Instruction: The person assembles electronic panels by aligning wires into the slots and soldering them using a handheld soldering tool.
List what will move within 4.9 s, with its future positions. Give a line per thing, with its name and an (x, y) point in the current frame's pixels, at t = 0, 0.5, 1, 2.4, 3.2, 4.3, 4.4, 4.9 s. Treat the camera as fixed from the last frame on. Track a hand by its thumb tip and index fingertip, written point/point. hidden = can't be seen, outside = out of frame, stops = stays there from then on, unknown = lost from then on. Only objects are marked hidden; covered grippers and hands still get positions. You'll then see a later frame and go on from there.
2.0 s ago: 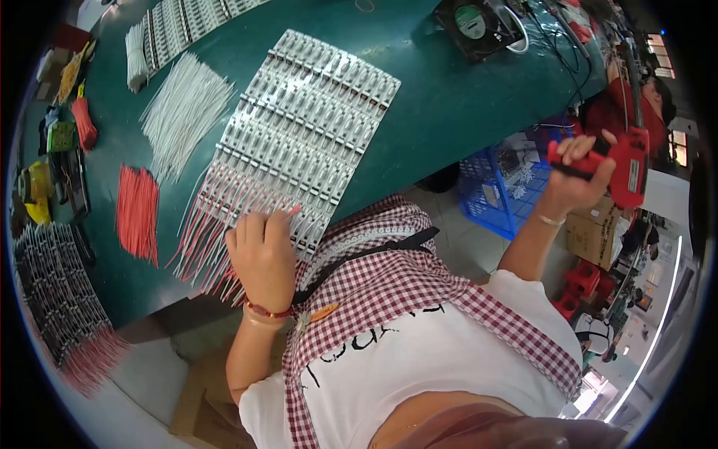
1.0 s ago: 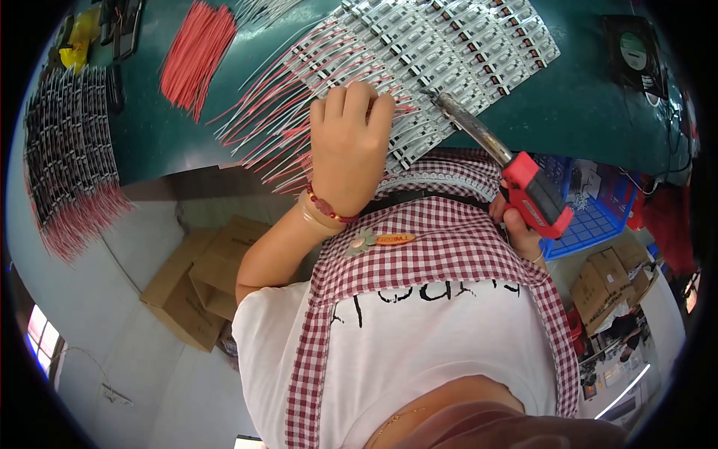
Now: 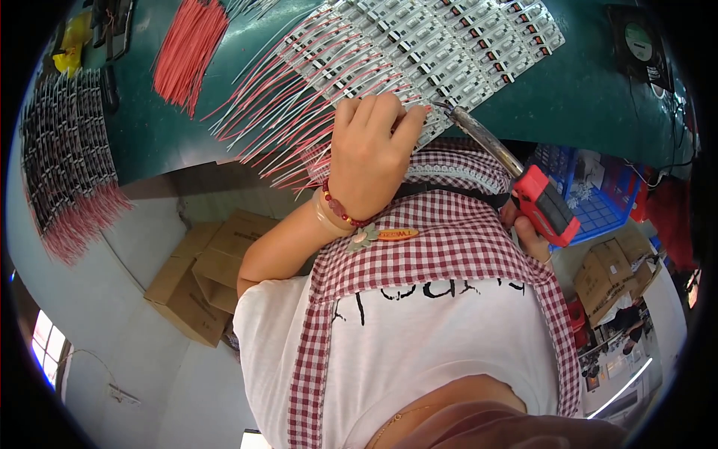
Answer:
red soldering gun: (535, 194) (533, 198) (527, 201) (527, 204) (531, 203) (526, 205) (529, 206) (532, 210)
left hand: (408, 126)/(424, 111) (406, 122)/(423, 112) (406, 120)/(421, 111) (419, 124)/(426, 122) (417, 121)/(423, 117) (423, 120)/(419, 118) stops
right hand: (511, 222)/(510, 203) (501, 219)/(504, 209) (512, 208)/(511, 204) (504, 219)/(506, 211) stops

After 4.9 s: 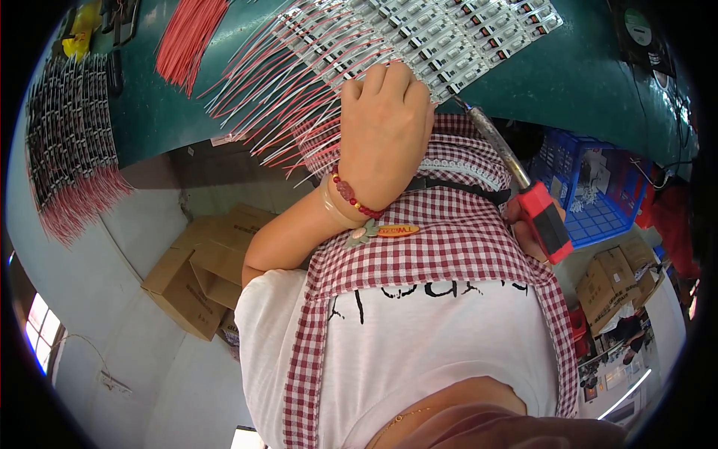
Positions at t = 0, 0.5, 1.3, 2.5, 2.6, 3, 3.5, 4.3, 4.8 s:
red soldering gun: (537, 207) (550, 172) (541, 183) (529, 185) (529, 185) (649, 192) (676, 149) (568, 50) (563, 48)
left hand: (424, 104)/(420, 103) (358, 57)/(352, 49) (398, 69)/(396, 63) (400, 67)/(392, 67) (398, 67)/(389, 67) (394, 71)/(390, 65) (408, 161)/(422, 120) (307, 12)/outside outside
right hand: (509, 217)/(513, 208) (520, 200)/(520, 156) (506, 209)/(506, 201) (504, 198)/(503, 193) (502, 197)/(505, 195) (632, 204)/(623, 157) (668, 142)/(663, 132) (559, 55)/(532, 24) (554, 55)/(533, 26)

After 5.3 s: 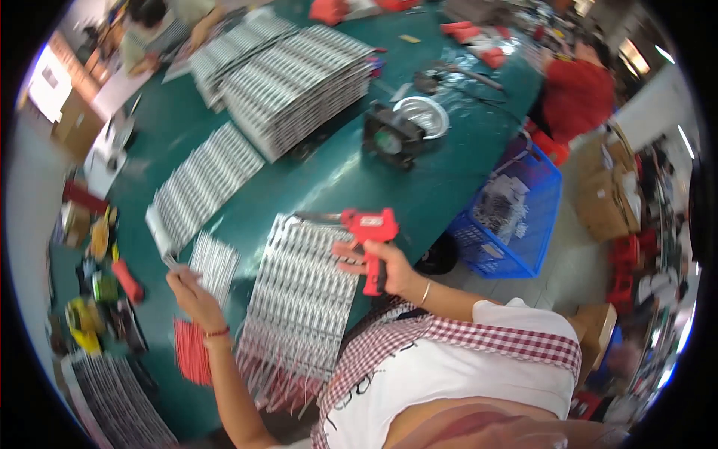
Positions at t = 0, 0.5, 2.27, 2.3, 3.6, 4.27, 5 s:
red soldering gun: (369, 227) (383, 216) (318, 241) (315, 238) (315, 249) (341, 254) (351, 255)
small bunch of white wires: (174, 266) (211, 268) (312, 281) (311, 280) (317, 298) (239, 333) (241, 334)
left hand: (187, 272)/(189, 269) (210, 267)/(213, 259) (308, 292)/(302, 287) (309, 293)/(302, 288) (313, 308)/(307, 302) (266, 298)/(263, 284) (265, 298)/(262, 284)
right hand: (364, 246)/(349, 248) (385, 227)/(370, 233) (313, 281)/(312, 270) (313, 281)/(311, 270) (319, 295)/(309, 265) (343, 284)/(348, 281) (354, 293)/(349, 273)

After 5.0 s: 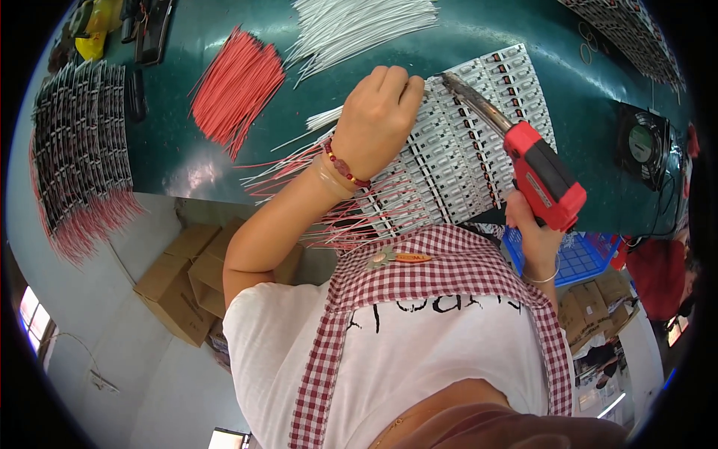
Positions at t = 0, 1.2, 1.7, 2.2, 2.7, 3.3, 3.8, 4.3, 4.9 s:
red soldering gun: (536, 168) (528, 166) (548, 182) (532, 183) (539, 189) (527, 197) (537, 203) (528, 207) (542, 214)
small bunch of white wires: (325, 118) (325, 114) (319, 103) (327, 120) (325, 121) (332, 126) (331, 126) (336, 142) (336, 141)
left hand: (402, 100)/(417, 83) (402, 99)/(417, 80) (404, 95)/(417, 76) (407, 110)/(424, 90) (408, 110)/(423, 91) (414, 119)/(429, 101) (414, 121)/(430, 99) (420, 132)/(437, 112) (422, 131)/(436, 111)
right hand: (499, 199)/(513, 176) (494, 198)/(505, 176) (517, 205)/(518, 174) (504, 207)/(504, 190) (509, 211)/(512, 183) (498, 220)/(500, 209) (508, 224)/(512, 195) (502, 227)/(503, 206) (510, 232)/(514, 201)

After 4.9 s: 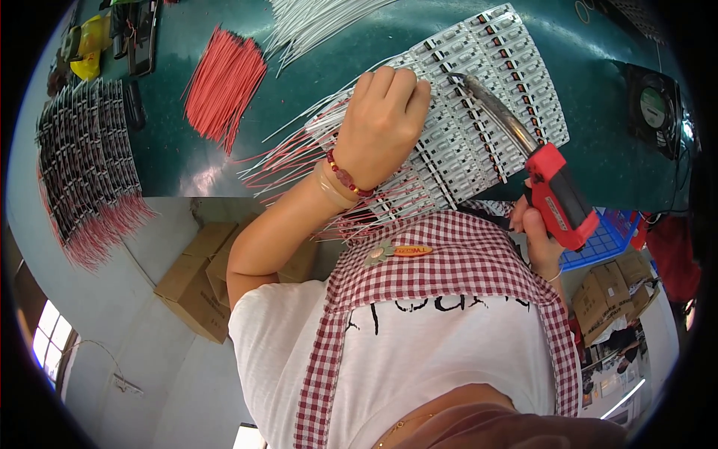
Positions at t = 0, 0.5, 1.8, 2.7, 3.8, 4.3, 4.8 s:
red soldering gun: (554, 189) (545, 192) (546, 192) (550, 194) (547, 205) (540, 207) (541, 209)
small bunch of white wires: (325, 125) (331, 134) (331, 127) (330, 121) (334, 138) (341, 150) (340, 151)
left hand: (415, 107)/(427, 84) (417, 118)/(433, 95) (418, 115)/(434, 95) (420, 111)/(434, 94) (421, 121)/(435, 107) (425, 132)/(444, 116) (424, 131)/(442, 117)
right hand: (520, 210)/(523, 176) (515, 216)/(520, 185) (516, 212)/(519, 194) (520, 215)/(523, 181) (516, 226)/(524, 191) (512, 227)/(517, 204) (508, 228)/(510, 213)

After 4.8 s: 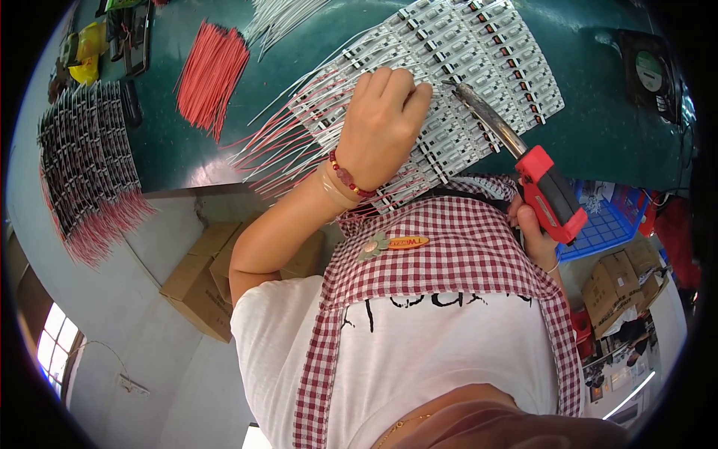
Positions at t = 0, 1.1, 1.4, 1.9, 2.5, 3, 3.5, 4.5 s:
red soldering gun: (543, 186) (541, 191) (535, 192) (534, 193) (543, 203) (537, 202) (543, 203) (539, 210)
small bunch of white wires: (325, 130) (331, 136) (330, 134) (329, 131) (341, 148) (342, 148) (342, 146) (348, 152)
left hand: (410, 106)/(427, 89) (416, 115)/(434, 97) (415, 114)/(433, 98) (418, 111)/(434, 98) (426, 125)/(439, 108) (427, 124)/(440, 108) (428, 123)/(439, 106) (434, 135)/(443, 117)
right hand: (509, 208)/(511, 192) (515, 214)/(517, 185) (508, 212)/(509, 197) (504, 213)/(507, 196) (514, 222)/(513, 207) (508, 222)/(510, 207) (513, 223)/(513, 207) (510, 226)/(512, 214)

